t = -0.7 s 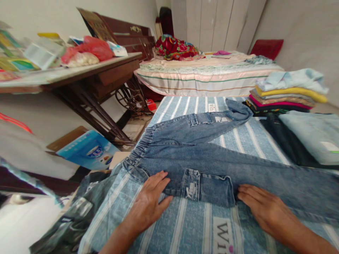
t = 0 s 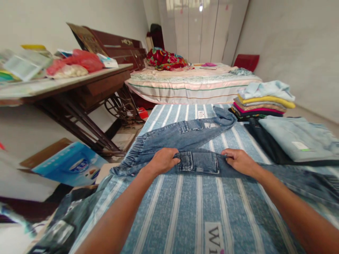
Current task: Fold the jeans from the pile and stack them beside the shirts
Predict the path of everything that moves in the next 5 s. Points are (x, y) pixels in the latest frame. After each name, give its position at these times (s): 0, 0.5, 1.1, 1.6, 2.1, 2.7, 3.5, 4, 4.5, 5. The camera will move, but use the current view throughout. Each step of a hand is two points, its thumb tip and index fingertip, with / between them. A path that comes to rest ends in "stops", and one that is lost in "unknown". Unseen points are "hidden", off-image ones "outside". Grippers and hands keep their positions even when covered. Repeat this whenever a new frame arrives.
left hand: (178, 161)/(177, 159) (182, 160)/(187, 155) (212, 158)/(212, 156) (215, 156)/(213, 152) (215, 156)/(213, 152) (215, 156)/(213, 152) (216, 164)/(214, 162) (213, 171)/(213, 172) stops
right hand: (227, 159)/(221, 158) (216, 167)/(218, 166) (217, 165)/(216, 169) (221, 171)/(222, 175) (215, 169)/(217, 175) (213, 168)/(216, 171) (218, 168)/(217, 168) (221, 166)/(218, 166) (219, 167)/(214, 168) (219, 168)/(216, 170)

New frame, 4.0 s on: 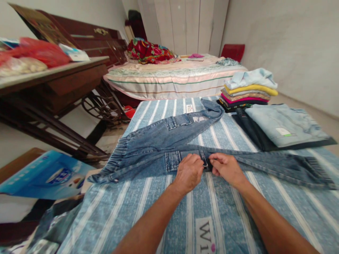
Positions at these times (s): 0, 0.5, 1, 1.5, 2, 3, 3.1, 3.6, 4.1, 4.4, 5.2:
left hand: (202, 167)/(202, 168) (201, 165)/(202, 168) (203, 167)/(202, 168) (203, 167)/(203, 168) (202, 167)/(202, 169) (202, 167)/(202, 173) (202, 168)/(202, 173) (202, 170)/(200, 174) (197, 169)/(196, 175) (200, 165)/(199, 167) (201, 168)/(202, 162)
right hand: (210, 162)/(207, 161) (208, 163)/(203, 164) (207, 164)/(205, 166) (208, 164)/(205, 166) (207, 164)/(206, 167) (208, 167)/(207, 170) (209, 168)/(207, 170) (209, 172)/(206, 169) (208, 173)/(206, 167) (209, 173)/(206, 167) (207, 168)/(205, 169)

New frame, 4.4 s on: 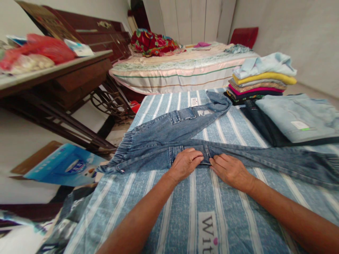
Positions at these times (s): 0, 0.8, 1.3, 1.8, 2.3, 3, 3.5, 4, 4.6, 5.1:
blue denim cargo jeans: (188, 140) (187, 140) (187, 141) (187, 141) (187, 143) (187, 146) (187, 146) (185, 147) (186, 145) (188, 144)
left hand: (203, 160)/(203, 161) (205, 162)/(206, 156) (202, 162)/(206, 157) (185, 163)/(187, 146) (180, 168)/(183, 151) (174, 191)/(180, 190) (168, 199)/(180, 191) (167, 209)/(175, 197) (210, 188)/(216, 184) (218, 193)/(216, 186)
right hand: (213, 168)/(210, 161) (211, 163)/(209, 163) (209, 162)/(208, 148) (210, 164)/(208, 150) (215, 165)/(211, 163) (215, 183)/(213, 183) (217, 188)/(213, 185) (225, 193)/(214, 189) (224, 192)/(212, 187) (226, 198)/(214, 188)

